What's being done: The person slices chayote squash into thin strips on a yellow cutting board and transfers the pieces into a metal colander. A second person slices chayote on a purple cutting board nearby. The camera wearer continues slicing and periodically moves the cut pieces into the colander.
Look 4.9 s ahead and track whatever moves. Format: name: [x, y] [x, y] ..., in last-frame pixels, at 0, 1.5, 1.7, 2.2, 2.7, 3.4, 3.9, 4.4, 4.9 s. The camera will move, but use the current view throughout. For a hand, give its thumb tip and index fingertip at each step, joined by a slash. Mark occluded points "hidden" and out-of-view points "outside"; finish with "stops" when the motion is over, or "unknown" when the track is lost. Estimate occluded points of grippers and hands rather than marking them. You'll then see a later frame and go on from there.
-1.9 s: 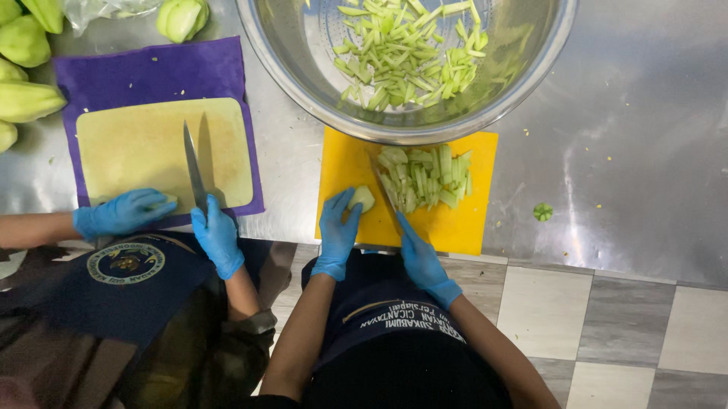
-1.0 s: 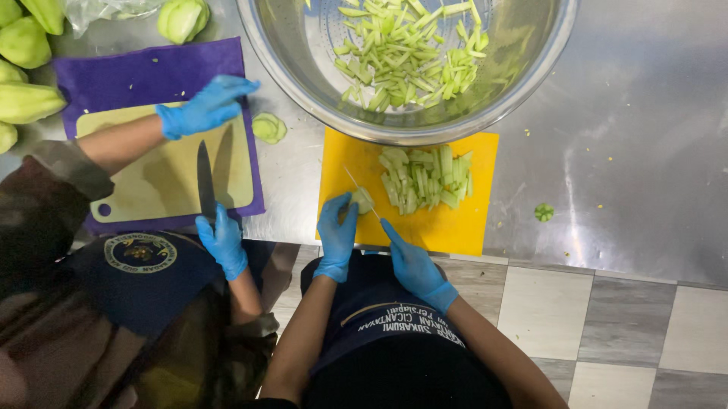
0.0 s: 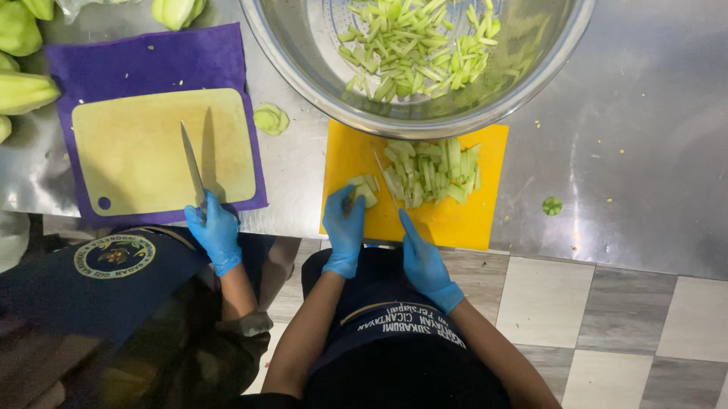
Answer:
kitchen knife: [392, 195] [377, 210] [375, 212] [377, 211] [381, 212] [381, 210] [368, 218] [403, 207] [363, 214]
left hand: [361, 199]/[351, 188] [356, 198]/[350, 190] [356, 198]/[352, 193] [356, 203]/[349, 196] [358, 204]/[352, 198] [356, 206]/[351, 202] [354, 205]/[352, 202] [379, 178]/[376, 172] [270, 124]/[273, 82]
right hand: [404, 240]/[402, 211] [395, 253]/[390, 224] [395, 254]/[389, 226] [399, 252]/[394, 224] [400, 248]/[394, 219] [397, 251]/[393, 222] [388, 256]/[381, 228] [420, 248]/[414, 221] [390, 247]/[381, 223]

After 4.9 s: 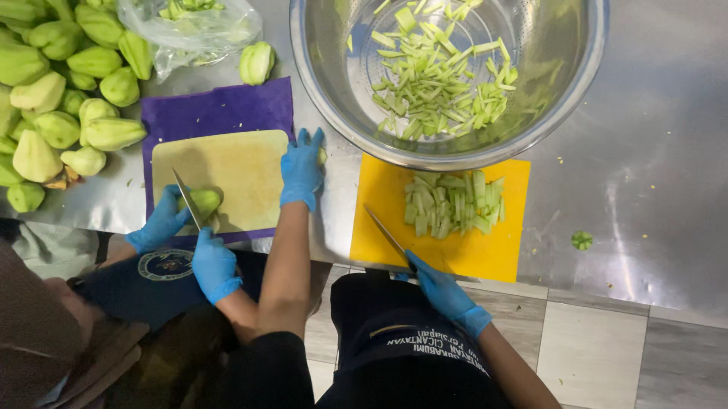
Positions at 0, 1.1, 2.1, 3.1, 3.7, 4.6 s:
kitchen knife: [394, 241] [412, 230] [406, 233] [410, 237] [400, 236] [397, 234]
small stack of chayote slices: [318, 155] [390, 224] stops
left hand: [315, 160]/[320, 125] [393, 237]/[385, 203] [395, 237]/[387, 214] [388, 229]/[384, 220] [387, 229]/[381, 220] [385, 229]/[378, 220]
right hand: [419, 274]/[410, 249] [424, 266]/[421, 239] [420, 273]/[416, 247] [422, 269]/[421, 244] [412, 273]/[409, 245] [409, 275]/[405, 246]

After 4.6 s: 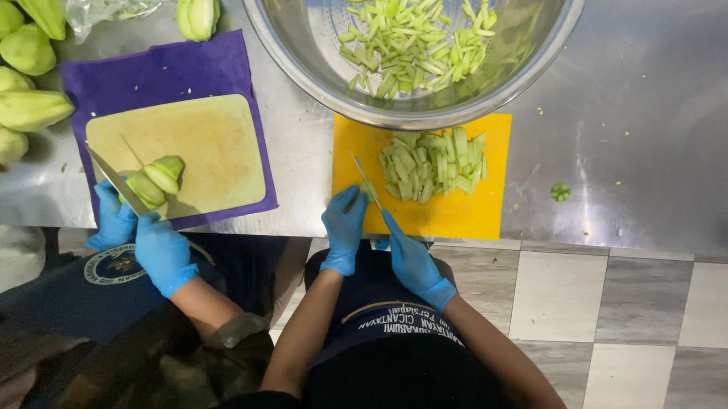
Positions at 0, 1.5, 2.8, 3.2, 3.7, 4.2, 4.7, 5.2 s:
left hand: [363, 195]/[354, 187] [362, 198]/[359, 193] [359, 201]/[353, 197] [360, 201]/[355, 199] stops

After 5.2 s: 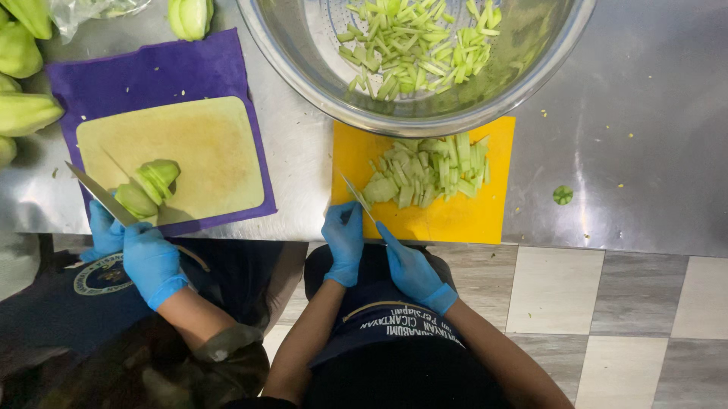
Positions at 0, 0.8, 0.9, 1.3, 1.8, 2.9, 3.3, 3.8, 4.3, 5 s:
kitchen knife: [369, 212] [409, 196] [417, 192] [436, 202] [471, 234] [377, 209] [394, 193] [387, 188] [387, 188] [388, 198]
large sliced chayote: [190, 16] [190, 16] [190, 16] [190, 16] [190, 16] outside [329, 154] [366, 200] [373, 201] [365, 201]
pile of chayote strips: [429, 169] [429, 169] [436, 165] [444, 166] [433, 167] stops
left hand: [358, 207]/[354, 205] [374, 176]/[371, 170] [379, 167]/[376, 161] [434, 205]/[400, 159] [387, 162]/[371, 136] [222, 8]/outside [339, 174]/[327, 136] [375, 226]/[345, 178] [385, 213]/[366, 172] [376, 213]/[348, 182]
right hand: [388, 251]/[381, 223] [428, 231]/[421, 204] [432, 231]/[428, 200] [445, 243]/[438, 216] [500, 284]/[491, 253] [395, 238]/[388, 220] [404, 219]/[399, 199] [404, 227]/[399, 201] [404, 223]/[397, 199] [409, 236]/[399, 207]

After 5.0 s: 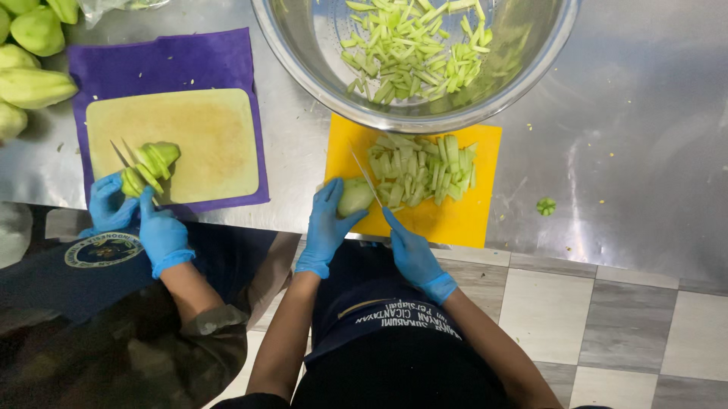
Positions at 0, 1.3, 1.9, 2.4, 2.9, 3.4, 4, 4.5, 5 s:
kitchen knife: [377, 197] [396, 203] [366, 199] [367, 196] [388, 198] [364, 206] [369, 213] [384, 209] [366, 212]
left hand: [365, 212]/[339, 179] [361, 214]/[343, 185] [352, 208]/[342, 189] [352, 205]/[343, 185] [346, 209]/[339, 192] [347, 209]/[340, 192] [347, 211]/[341, 195] [347, 211]/[340, 195] [347, 208]/[333, 194]
right hand: [394, 235]/[387, 206] [406, 225]/[400, 204] [382, 236]/[376, 210] [381, 230]/[377, 205] [400, 240]/[397, 210] [384, 248]/[378, 218] [385, 253]/[376, 224] [399, 235]/[393, 215] [385, 256]/[376, 226]

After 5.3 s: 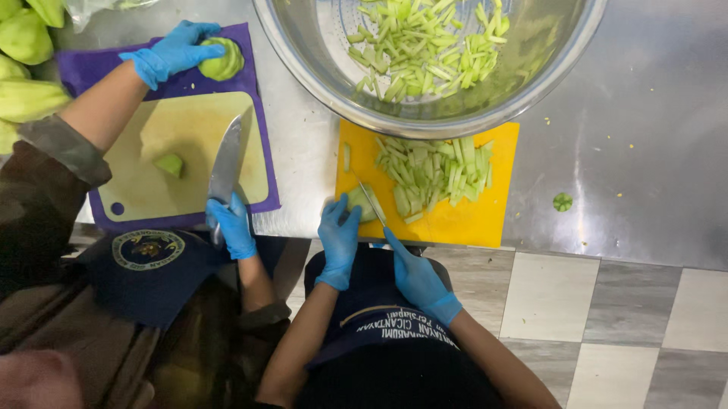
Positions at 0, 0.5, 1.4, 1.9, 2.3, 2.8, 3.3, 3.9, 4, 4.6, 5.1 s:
kitchen knife: [379, 217] [397, 202] [377, 211] [378, 217] [372, 221] [381, 220] [368, 221] [367, 220] [368, 220] [367, 217] [372, 211]
left hand: [358, 210]/[345, 196] [361, 206]/[346, 193] [362, 207]/[349, 196] [358, 206]/[348, 196] [360, 206]/[349, 198] [360, 208]/[351, 199] [355, 209]/[349, 204] [357, 212]/[356, 209] [357, 211]/[357, 210] [357, 210]/[357, 209] [356, 214]/[346, 205]
right hand: [398, 259]/[389, 231] [414, 236]/[410, 212] [398, 246]/[390, 219] [400, 256]/[391, 229] [397, 263]/[385, 235] [402, 245]/[394, 221] [392, 263]/[381, 232] [393, 263]/[380, 236] [392, 263]/[380, 235] [391, 261]/[379, 232] [396, 240]/[385, 218]

